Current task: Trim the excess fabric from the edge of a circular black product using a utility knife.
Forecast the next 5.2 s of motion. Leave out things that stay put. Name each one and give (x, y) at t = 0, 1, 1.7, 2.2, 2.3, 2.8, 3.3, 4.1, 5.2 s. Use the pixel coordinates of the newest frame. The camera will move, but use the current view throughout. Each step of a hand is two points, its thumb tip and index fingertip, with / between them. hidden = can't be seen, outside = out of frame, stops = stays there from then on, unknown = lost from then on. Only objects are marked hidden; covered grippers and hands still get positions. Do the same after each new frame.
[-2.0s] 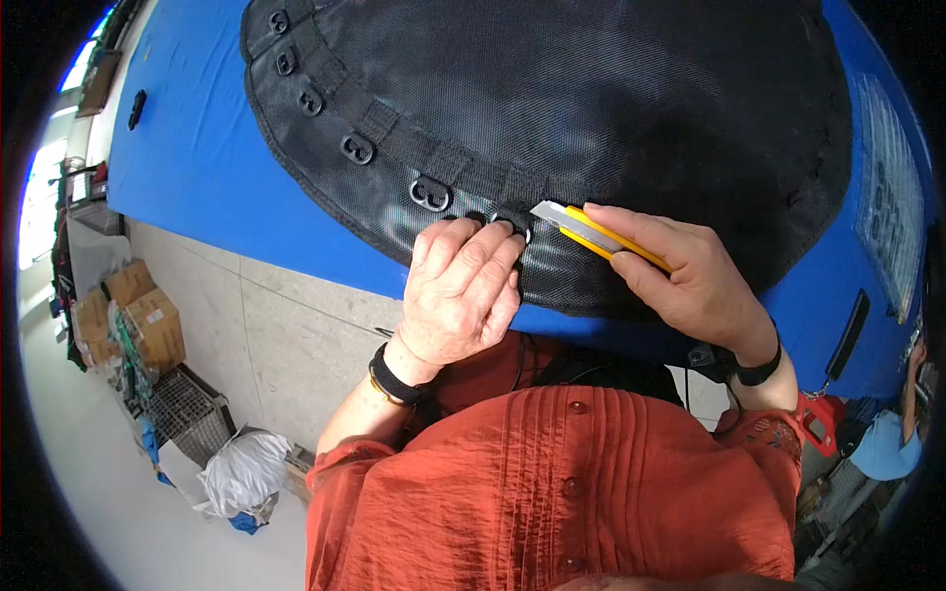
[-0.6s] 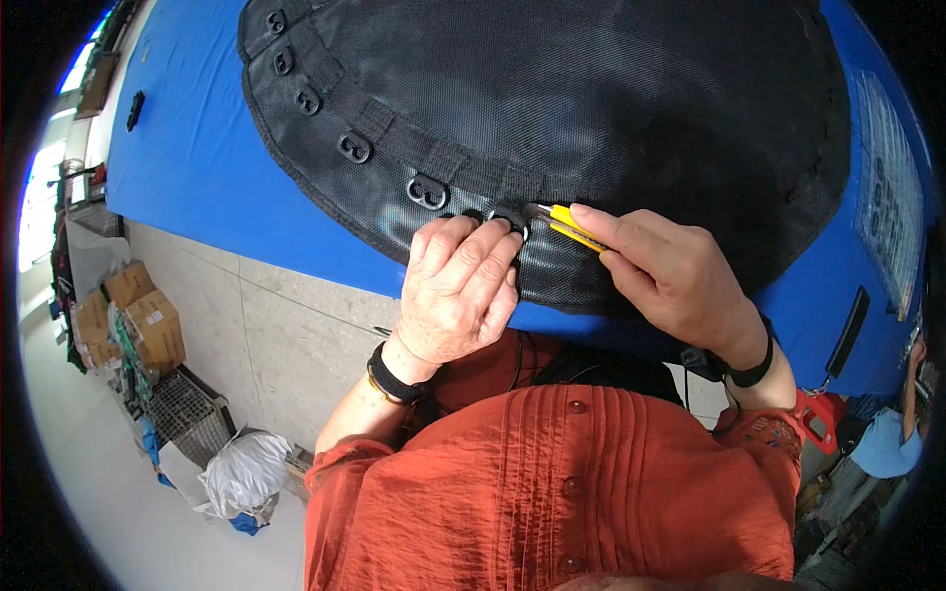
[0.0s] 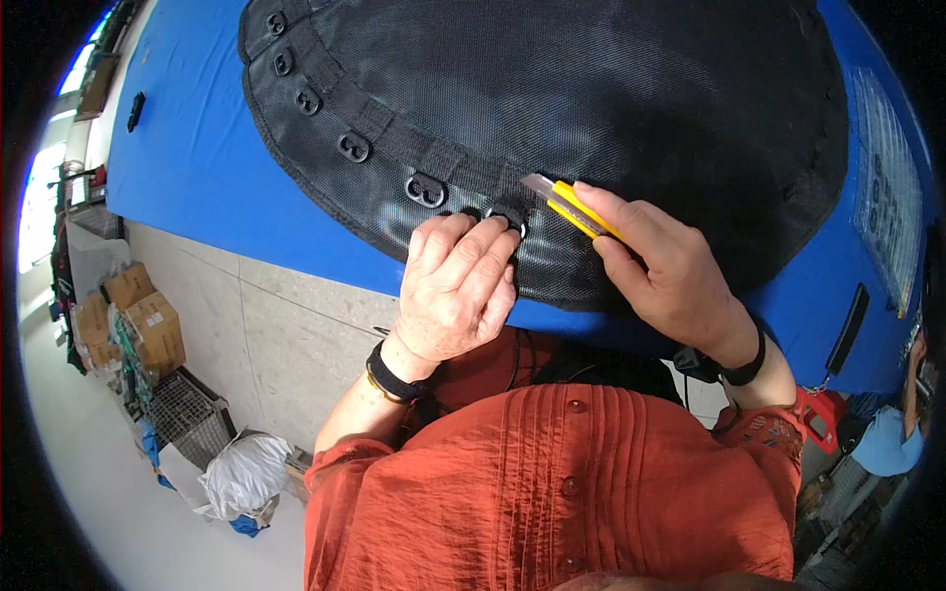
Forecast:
yellow utility knife: (582, 214) (601, 202) (598, 206) (599, 205) (599, 204) (600, 202) (598, 205) (603, 215) (586, 236)
left hand: (504, 269)/(512, 234) outside outside outside outside outside outside (494, 249)/(506, 209) (497, 273)/(518, 232)
right hand: (601, 247)/(577, 193) (612, 223)/(587, 175) (608, 226)/(584, 174) (608, 228)/(585, 175) (609, 225)/(587, 173) (611, 224)/(586, 172) (609, 226)/(582, 174) (615, 238)/(590, 186) (607, 261)/(575, 208)

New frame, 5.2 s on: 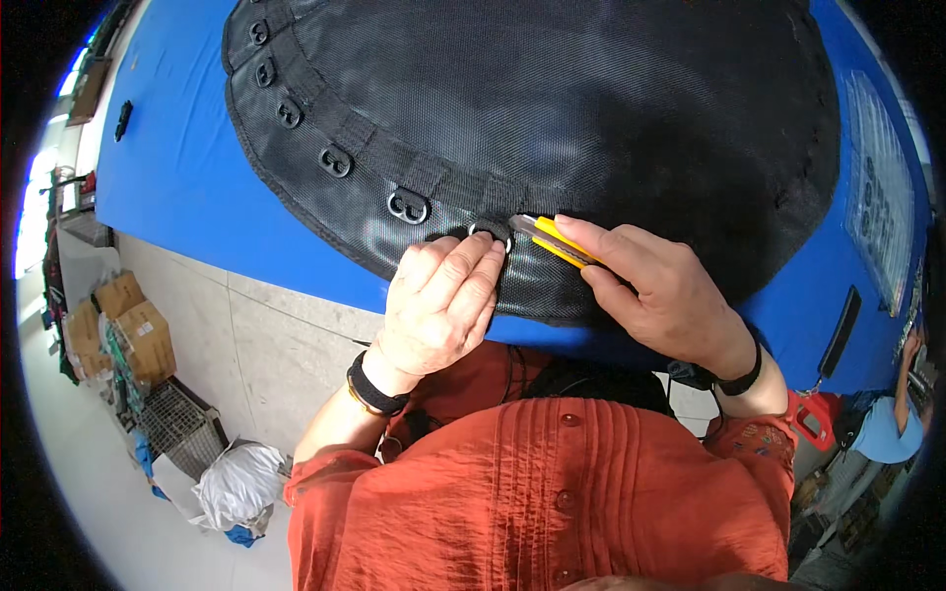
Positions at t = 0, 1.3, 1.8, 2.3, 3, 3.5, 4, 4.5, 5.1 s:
yellow utility knife: (572, 248) (572, 218) (568, 229) (566, 233) (562, 231) (565, 233) (567, 233) (567, 232) (572, 187)
right hand: (593, 273)/(560, 220) (604, 245)/(560, 184) (590, 254)/(552, 207) (591, 257)/(550, 211) (591, 252)/(542, 206) (587, 255)/(553, 212) (589, 252)/(546, 207) (587, 249)/(550, 207) (600, 223)/(561, 173)

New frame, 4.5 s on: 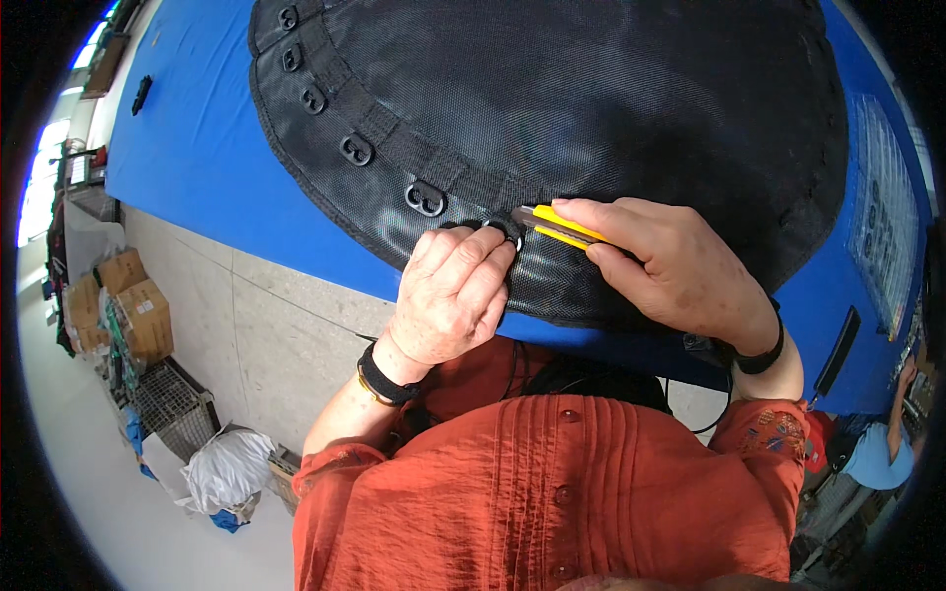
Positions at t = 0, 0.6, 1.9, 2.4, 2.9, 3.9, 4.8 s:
yellow utility knife: (578, 233) (586, 190) (584, 234) (577, 236) (580, 234) (571, 231) (567, 233)
right hand: (597, 251)/(563, 208) (610, 227)/(576, 176) (601, 250)/(571, 208) (593, 251)/(564, 209) (599, 253)/(563, 208) (589, 244)/(559, 201) (588, 253)/(557, 210)

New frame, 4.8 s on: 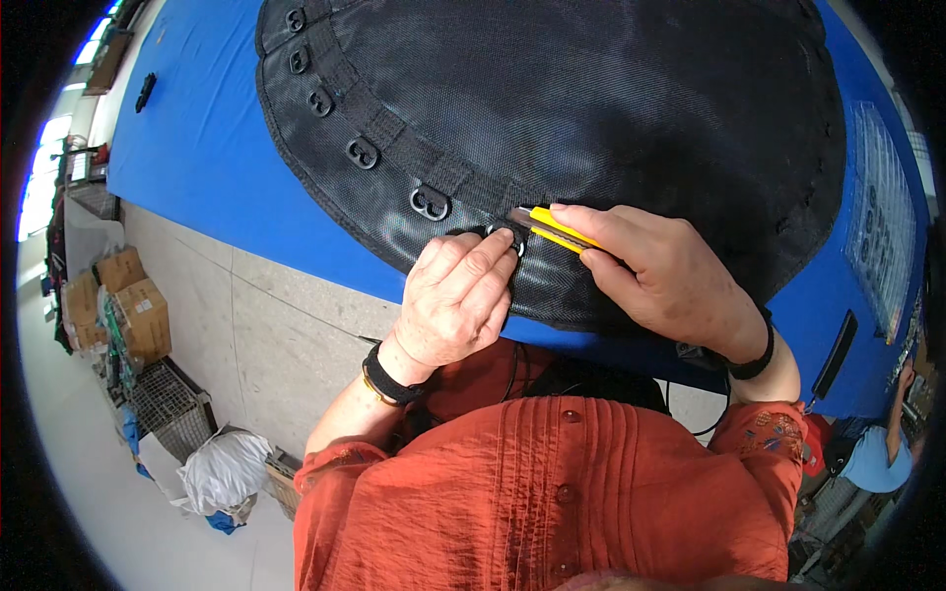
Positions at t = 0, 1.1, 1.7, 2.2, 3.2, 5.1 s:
yellow utility knife: (571, 236) (569, 234) (574, 229) (574, 227) (583, 185) (714, 178)
right hand: (591, 257)/(561, 214) (588, 252)/(559, 210) (588, 247)/(563, 203) (592, 246)/(562, 201) (597, 207)/(575, 156) (710, 173)/(707, 142)

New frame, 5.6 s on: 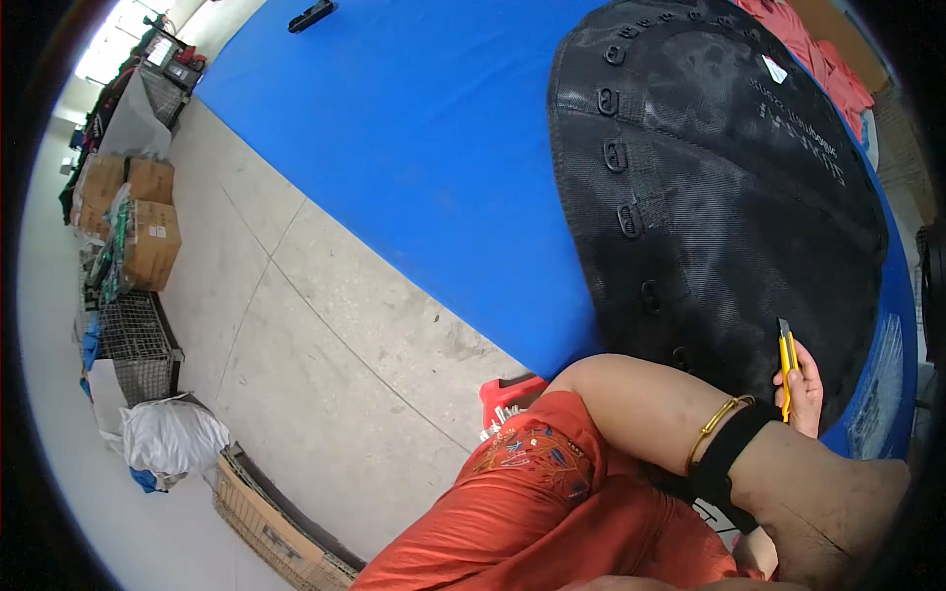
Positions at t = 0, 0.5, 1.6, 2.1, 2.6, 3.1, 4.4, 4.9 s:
yellow utility knife: (788, 366) (787, 367) (754, 361) (756, 360) (759, 358) (760, 337) (768, 356) (763, 360)
right hand: (791, 367)/(791, 341) (789, 368)/(789, 343) (756, 364)/(757, 331) (757, 363)/(755, 329) (764, 356)/(756, 328) (768, 331)/(752, 310) (770, 359)/(762, 330) (766, 369)/(760, 335)

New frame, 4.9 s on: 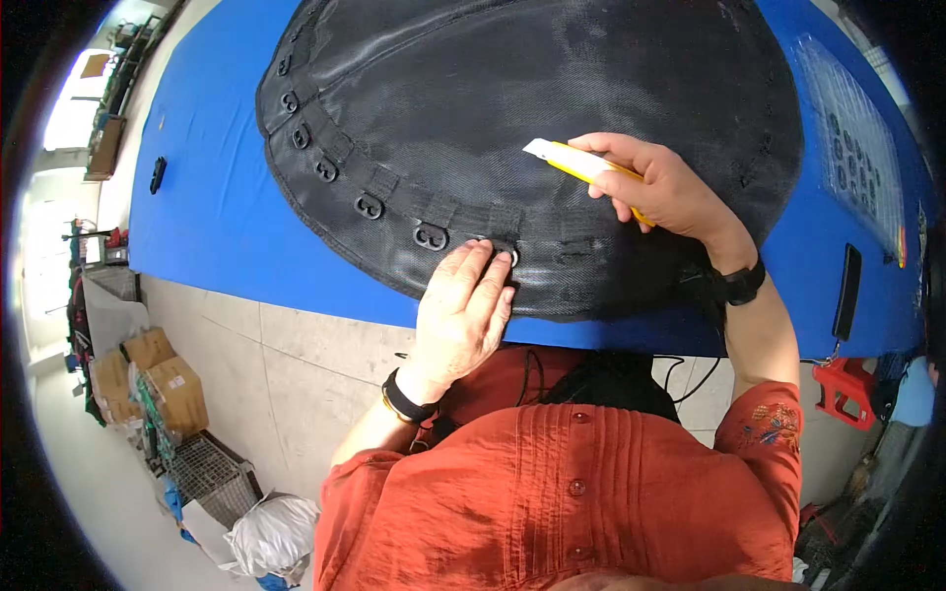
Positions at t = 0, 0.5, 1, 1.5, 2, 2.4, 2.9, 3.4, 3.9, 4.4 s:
yellow utility knife: (591, 171) (580, 203) (580, 226) (578, 228) (575, 228) (578, 214) (578, 229) stops
right hand: (596, 179)/(569, 148) (596, 215)/(567, 184) (597, 239)/(564, 211) (593, 240)/(561, 213) (589, 241)/(560, 214) (595, 223)/(562, 193) (593, 241)/(561, 214) stops

